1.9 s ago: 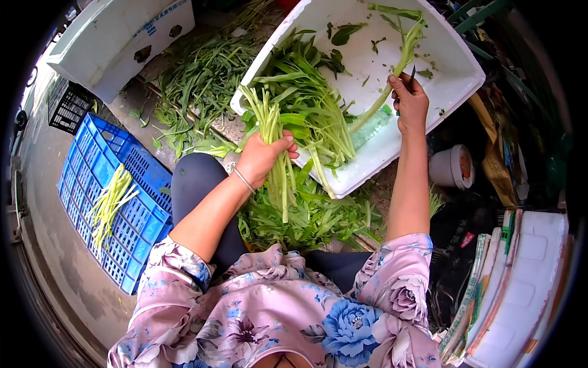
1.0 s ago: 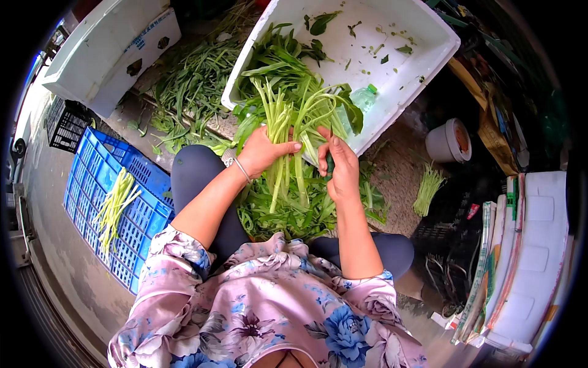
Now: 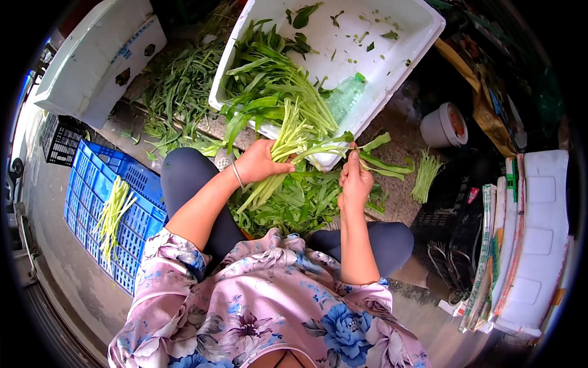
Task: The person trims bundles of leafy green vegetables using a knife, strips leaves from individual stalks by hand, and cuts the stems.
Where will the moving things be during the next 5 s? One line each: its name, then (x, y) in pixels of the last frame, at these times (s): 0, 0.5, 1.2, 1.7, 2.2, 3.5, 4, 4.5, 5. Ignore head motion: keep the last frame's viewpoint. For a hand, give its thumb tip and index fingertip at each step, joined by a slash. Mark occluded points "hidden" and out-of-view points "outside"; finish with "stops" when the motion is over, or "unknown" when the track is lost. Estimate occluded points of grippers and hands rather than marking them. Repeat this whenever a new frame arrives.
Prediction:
bundle of trimmed green stems: (281, 155) (281, 159) (265, 152) (232, 124) (223, 121) (238, 139) (243, 143) (259, 155) (268, 168)
small green-handled knife: (355, 156) (336, 188) (351, 180) (325, 91) (333, 65) (360, 123) (372, 144) (333, 161) (297, 196)
leafy green stalk: (314, 150) (304, 162) (281, 142) hidden hidden hidden hidden hidden hidden
leafy green stalk: hidden hidden hidden hidden (323, 59) (316, 91) (342, 94) (313, 121) (280, 158)
left hand: (293, 170)/(290, 159) (293, 173)/(293, 163) (282, 149)/(284, 142) (236, 105)/(240, 101) (230, 107)/(231, 103) (248, 116)/(246, 115) (254, 123)/(251, 121) (275, 140)/(275, 139) (284, 156)/(284, 153)
right hand: (352, 153)/(348, 146) (352, 172)/(331, 166) (367, 157)/(360, 153) (318, 93)/(321, 83) (321, 67)/(328, 69) (355, 117)/(345, 116) (375, 132)/(361, 127) (316, 163)/(317, 155) (284, 199)/(287, 190)

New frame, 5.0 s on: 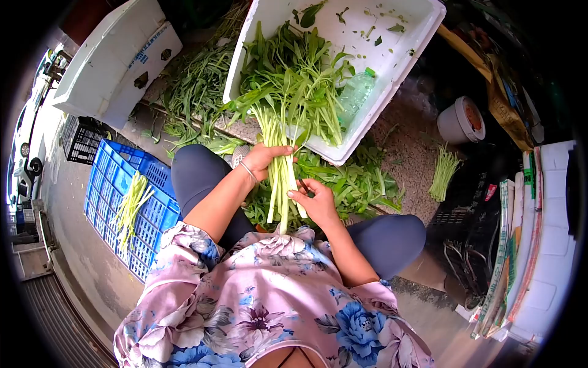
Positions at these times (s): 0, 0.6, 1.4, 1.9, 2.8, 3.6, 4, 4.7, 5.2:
bundle of trimmed green stems: (277, 161) (288, 159) (297, 160) (294, 161) (322, 161) (250, 124) (247, 115) (262, 111) (287, 135)
small green-handled knife: (305, 189) (339, 153) (353, 154) (361, 154) (378, 164) (375, 192) (308, 102) (325, 81) (321, 142)
leafy green stalk: (288, 152) (302, 148) (318, 135) (326, 138) (352, 155) hidden hidden hidden hidden
leafy green stalk: hidden hidden hidden hidden hidden hidden (311, 88) (312, 75) (308, 130)
left hand: (292, 149)/(293, 147) (305, 154)/(305, 142) (314, 164)/(316, 149) (309, 170)/(312, 157) (317, 176)/(318, 161) (264, 115)/(267, 99) (256, 97)/(256, 94) (277, 104)/(275, 100) (300, 126)/(299, 121)
right hand: (292, 191)/(296, 183) (338, 156)/(339, 143) (344, 141)/(341, 142) (372, 138)/(353, 133) (387, 153)/(369, 139) (374, 202)/(378, 183) (301, 102)/(307, 105) (312, 76)/(313, 78) (307, 145)/(309, 141)

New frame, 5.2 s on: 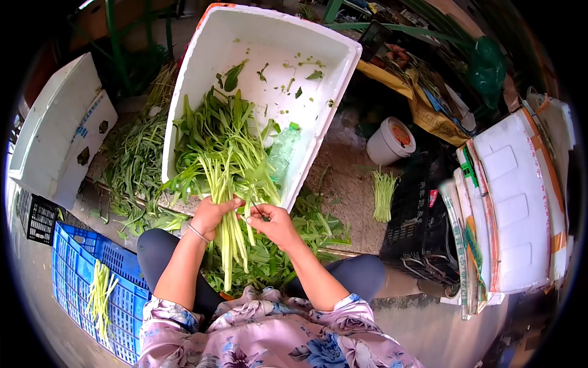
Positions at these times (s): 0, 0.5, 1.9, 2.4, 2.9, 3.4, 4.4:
bundle of trimmed green stems: (228, 213) (224, 213) (229, 219) (209, 219) (164, 227) (176, 225) (243, 222)
small green-handled knife: (260, 213) (255, 220) (273, 206) (297, 213) (231, 220) (241, 218) (265, 213)
leafy green stalk: (246, 204) (239, 195) (254, 204) (220, 201) hidden hidden hidden
leafy green stalk: hidden hidden hidden (241, 210) (241, 210) (216, 206) (255, 205)
left hand: (238, 202)/(236, 197) (237, 209)/(235, 196) (243, 225)/(242, 212) (221, 215)/(220, 196) (168, 211)/(166, 208) (178, 210)/(177, 205) (255, 214)/(251, 208)
right hand: (248, 219)/(249, 214) (261, 219)/(255, 215) (278, 189)/(264, 184) (298, 213)/(292, 220) (225, 224)/(228, 219) (220, 218)/(220, 219) (256, 213)/(258, 209)

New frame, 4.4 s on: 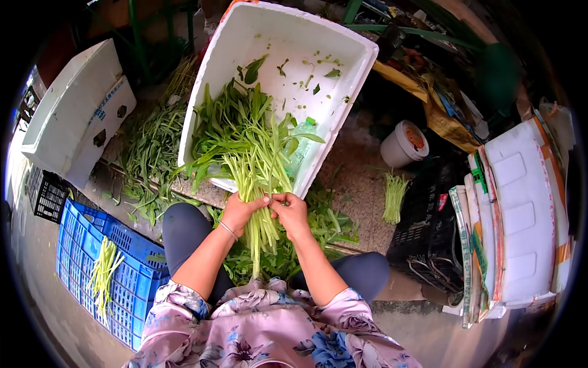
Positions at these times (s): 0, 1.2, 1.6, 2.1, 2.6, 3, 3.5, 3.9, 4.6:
bundle of trimmed green stems: (255, 207) (253, 212) (253, 211) (254, 216) (253, 221) (245, 210) (242, 209) (245, 215) (260, 182)
small green-handled knife: (277, 201) (297, 185) (292, 179) (306, 186) (312, 181) hidden hidden hidden hidden
leafy green stalk: (268, 189) (266, 197) (273, 199) (281, 203) (282, 210) hidden hidden hidden hidden
left hand: (268, 200)/(264, 194) (268, 208)/(266, 199) (270, 212)/(266, 203) (268, 224)/(267, 213) (266, 226)/(265, 213) (258, 206)/(257, 196) (250, 193)/(250, 187) (246, 194)/(253, 188) (282, 195)/(273, 167)
right hand: (269, 199)/(271, 196) (297, 187)/(295, 179) (294, 181)/(291, 175) (315, 174)/(295, 171) (315, 184)/(309, 187) (319, 220)/(329, 217) (247, 233)/(265, 204) (251, 231)/(248, 220) (255, 236)/(275, 195)

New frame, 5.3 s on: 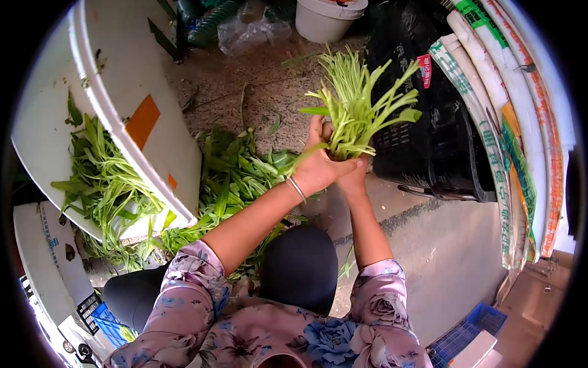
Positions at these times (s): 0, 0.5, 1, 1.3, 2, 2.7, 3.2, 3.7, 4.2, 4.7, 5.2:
bundle of trimmed green stems: (351, 129) (341, 135) (342, 140) (334, 126) (282, 110) (188, 298) (171, 296) (165, 277) (167, 269) (166, 269) (164, 272)
left hand: (360, 163)/(327, 112) (340, 151)/(336, 127) (340, 142)/(338, 127) (333, 133)/(332, 125) (321, 163)/(320, 130) (193, 336)/(134, 315) (190, 313)/(179, 297) (175, 284)/(155, 265) (177, 279)/(159, 260) (174, 279)/(158, 260) (169, 277)/(152, 262)
right hand: (326, 151)/(337, 133) (322, 147)/(329, 135) (331, 143)/(331, 136) (316, 139)/(319, 127) (273, 204)/(269, 143) (210, 296)/(204, 295) (171, 360)/(89, 305) (166, 313)/(170, 307) (159, 288)/(162, 281) (161, 270)/(164, 262) (154, 288)/(148, 283)

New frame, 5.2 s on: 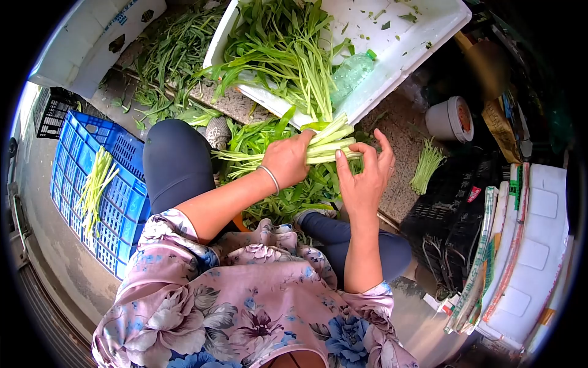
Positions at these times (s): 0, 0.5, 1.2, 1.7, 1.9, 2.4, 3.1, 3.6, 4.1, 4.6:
bundle of trimmed green stems: (308, 152) (310, 151) (311, 154) (310, 156) (311, 155) (311, 154) (313, 158) (319, 176) (315, 179) (305, 180)
left hand: (305, 159)/(311, 136) (303, 164)/(309, 139) (308, 164)/(313, 140) (305, 165)/(312, 142) (305, 165)/(313, 142) (306, 165)/(311, 143) (308, 170)/(314, 144) (316, 195)/(327, 181) (325, 191)/(332, 174) (318, 185)/(325, 174)
right hand: (342, 155)/(354, 148) (326, 162)/(330, 161) (351, 151)/(353, 150) (354, 153)/(355, 148) (350, 150)/(359, 140) (347, 150)/(353, 145) (370, 146)/(373, 147) (349, 171)/(371, 128) (338, 143)/(341, 137) (317, 147)/(320, 136)

